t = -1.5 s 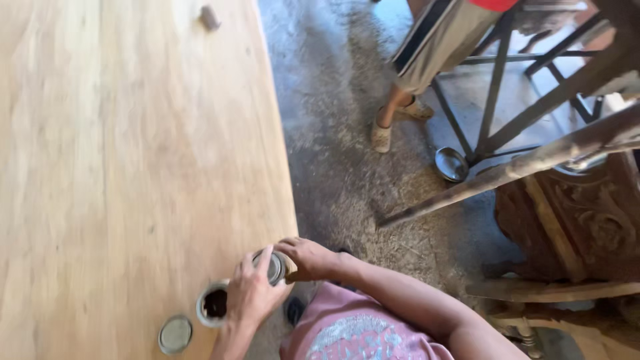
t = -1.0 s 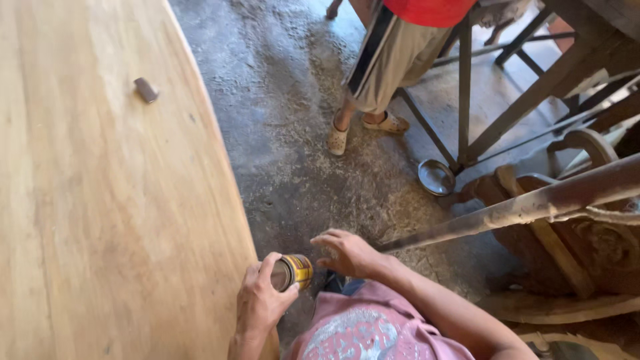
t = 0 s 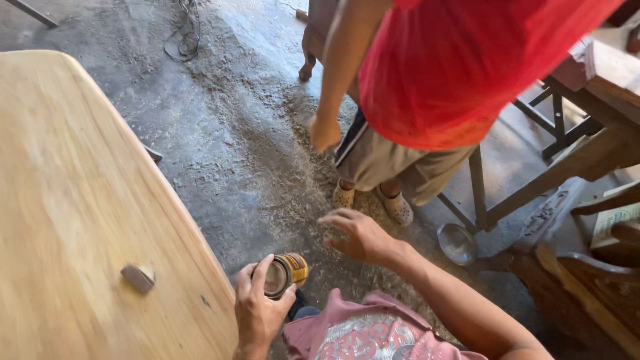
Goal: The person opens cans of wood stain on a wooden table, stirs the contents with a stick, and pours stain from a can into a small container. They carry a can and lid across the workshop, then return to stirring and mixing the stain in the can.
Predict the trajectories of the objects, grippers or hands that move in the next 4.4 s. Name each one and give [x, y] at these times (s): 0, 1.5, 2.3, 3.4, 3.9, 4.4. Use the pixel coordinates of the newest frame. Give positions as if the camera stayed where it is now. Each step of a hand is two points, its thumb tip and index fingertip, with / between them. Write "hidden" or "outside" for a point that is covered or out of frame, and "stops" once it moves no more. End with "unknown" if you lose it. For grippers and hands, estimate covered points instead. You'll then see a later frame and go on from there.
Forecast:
yellow wood stain can: [285, 273] [279, 117] [298, 96] [329, 58] [279, 71] [226, 214]
round metal lid with stained underside: [274, 277] [272, 110] [292, 85] [325, 43] [274, 63] [223, 215]
dark-handled knife: hidden outside [466, 91] [516, 85] hidden hidden
left hand: [292, 286]/[269, 254] [277, 139]/[272, 113] [293, 115]/[287, 88] [321, 78]/[324, 50] [288, 95]/[268, 73] [250, 217]/[206, 225]
right hand: [328, 244]/[320, 221] outside [459, 104]/[466, 84] [503, 97]/[510, 96] unknown

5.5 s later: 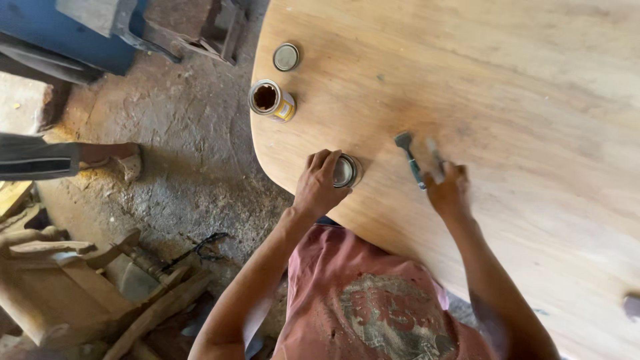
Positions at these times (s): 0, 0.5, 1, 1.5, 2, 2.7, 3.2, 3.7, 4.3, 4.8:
yellow wood stain can: [272, 100] [272, 100] [272, 100] [272, 100] [287, 112] [242, 59] [252, 73] [273, 112] [289, 68] [289, 68]
round metal lid with stained underside: [342, 171] [354, 177] [356, 177] [302, 149] [306, 145] stops
dark-handled knife: [437, 160] [417, 178] [415, 191] [442, 238] [409, 240] [384, 232] [297, 167] [296, 145] [380, 242] [371, 223]
left hand: [348, 190]/[339, 149] [352, 197]/[356, 159] [351, 196]/[360, 160] [307, 144]/[318, 136] [292, 154]/[281, 121] [286, 109]/[268, 63] [288, 116]/[282, 86] [300, 145]/[305, 110] [307, 163]/[303, 118] [349, 191]/[369, 166]
right hand: [430, 168]/[439, 165] [406, 173]/[404, 175] [407, 183]/[401, 189] [436, 229]/[429, 234] [400, 253]/[404, 253] [375, 251]/[378, 250] [299, 192]/[303, 180] [288, 164]/[296, 139] [373, 267]/[378, 265] [364, 245]/[378, 234]

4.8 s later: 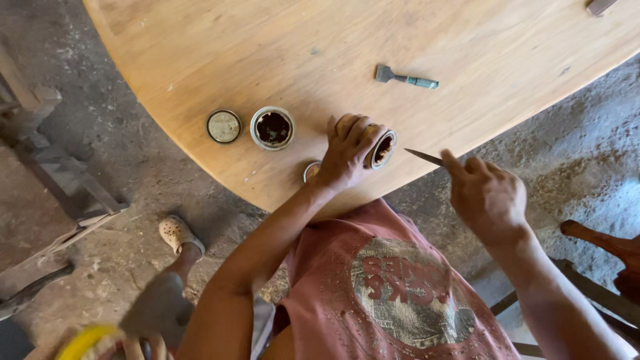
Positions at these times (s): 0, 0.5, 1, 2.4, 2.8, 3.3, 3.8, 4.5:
yellow wood stain can: [375, 146] [363, 153] [365, 152] [253, 125] [254, 126] [253, 127] [290, 126] [245, 176]
dark-handled knife: [432, 159] [391, 166] [383, 177] [304, 131] [273, 120] [313, 120] [401, 135] [365, 130]
left hand: [379, 164]/[382, 128] [370, 171]/[383, 152] [370, 167]/[385, 153] [250, 144]/[240, 95] [259, 144]/[240, 98] [235, 142]/[246, 98] [266, 125]/[278, 91] [263, 181]/[222, 156]
right hand: [453, 175]/[445, 158] [416, 181]/[402, 162] [397, 180]/[390, 176] [333, 136]/[315, 126] [317, 138]/[291, 112] [347, 130]/[324, 117] [402, 149]/[409, 142] [371, 146]/[377, 146]

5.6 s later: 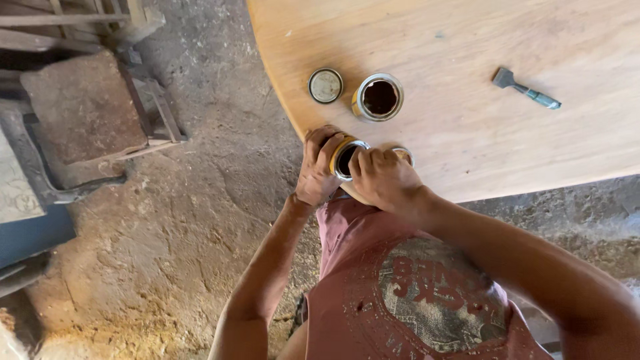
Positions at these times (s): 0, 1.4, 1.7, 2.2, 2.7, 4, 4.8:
dark-handled knife: hidden hidden [353, 166] [356, 169] [359, 171] [378, 172] [366, 162]
left hand: [353, 159]/[339, 134] [348, 161]/[342, 141] [352, 161]/[335, 141] [347, 168]/[337, 148] [351, 168]/[332, 153] [347, 170]/[343, 152] [351, 167]/[341, 139]
right hand: [361, 179]/[364, 157] [364, 190]/[362, 173] [361, 188]/[359, 166] [367, 185]/[370, 171] [362, 180]/[369, 180] [380, 173]/[383, 169] [394, 174]/[385, 159]

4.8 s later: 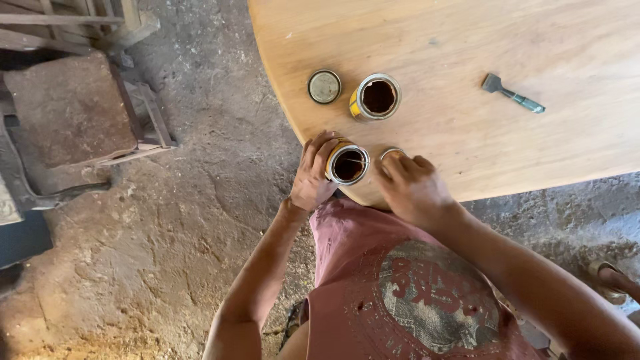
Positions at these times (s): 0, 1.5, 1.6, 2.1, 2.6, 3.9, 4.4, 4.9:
yellow wood stain can: [344, 161] [354, 114] [363, 102] [399, 95] [361, 82] [366, 116] [355, 113] [320, 96]
dark-handled knife: [360, 162] [445, 159] [449, 162] [440, 172] [440, 171] hidden [392, 139] [417, 126]
left hand: [344, 168]/[335, 140] [319, 134]/[339, 90] [318, 118]/[357, 76] [336, 93]/[380, 73] [326, 108]/[327, 40] [309, 71]/[341, 55] [301, 73]/[326, 59] [266, 71]/[296, 60]
right hand: [387, 174]/[379, 159] [470, 172]/[471, 165] [470, 176]/[471, 168] [459, 190]/[461, 182] [460, 186]/[461, 176] [401, 147]/[400, 136] [402, 141]/[402, 132] [447, 144]/[450, 130]

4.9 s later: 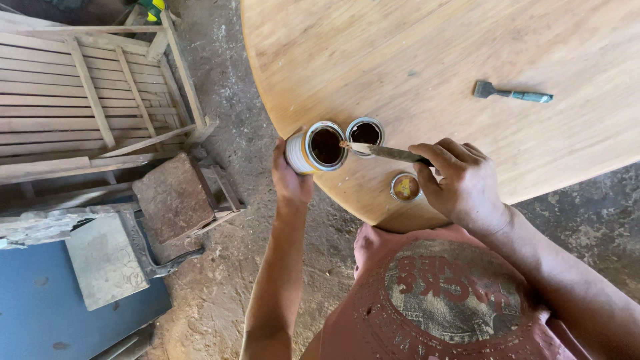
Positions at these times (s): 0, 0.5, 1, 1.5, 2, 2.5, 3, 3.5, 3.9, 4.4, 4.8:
yellow wood stain can: [316, 148] [373, 187] [453, 140] [427, 146] [427, 146] [447, 155] [451, 153] stops
round metal lid with stained underside: [405, 187] [405, 187] [405, 187] [408, 186] [366, 181] stops
dark-handled knife: [388, 153] [444, 182] [487, 155] [466, 156] [498, 147] [456, 184] [448, 168] [474, 160] [473, 158] [465, 157] [466, 155]
left hand: [277, 140]/[299, 125] [345, 193]/[363, 175] [453, 169]/[427, 129] [423, 198]/[395, 164] [431, 189]/[391, 156] [462, 170]/[433, 140] [455, 163]/[436, 130] [469, 170]/[439, 138] [470, 176]/[441, 139] [467, 170]/[438, 137] [471, 170]/[442, 137]
right hand: [420, 161]/[416, 149] [474, 188]/[472, 187] [499, 158]/[500, 155] [482, 156]/[485, 149] [508, 147]/[517, 136] [461, 190]/[459, 181] [448, 186]/[444, 176] [471, 157]/[465, 150] [478, 166]/[467, 160] [473, 172]/[463, 165] [473, 168]/[462, 161]

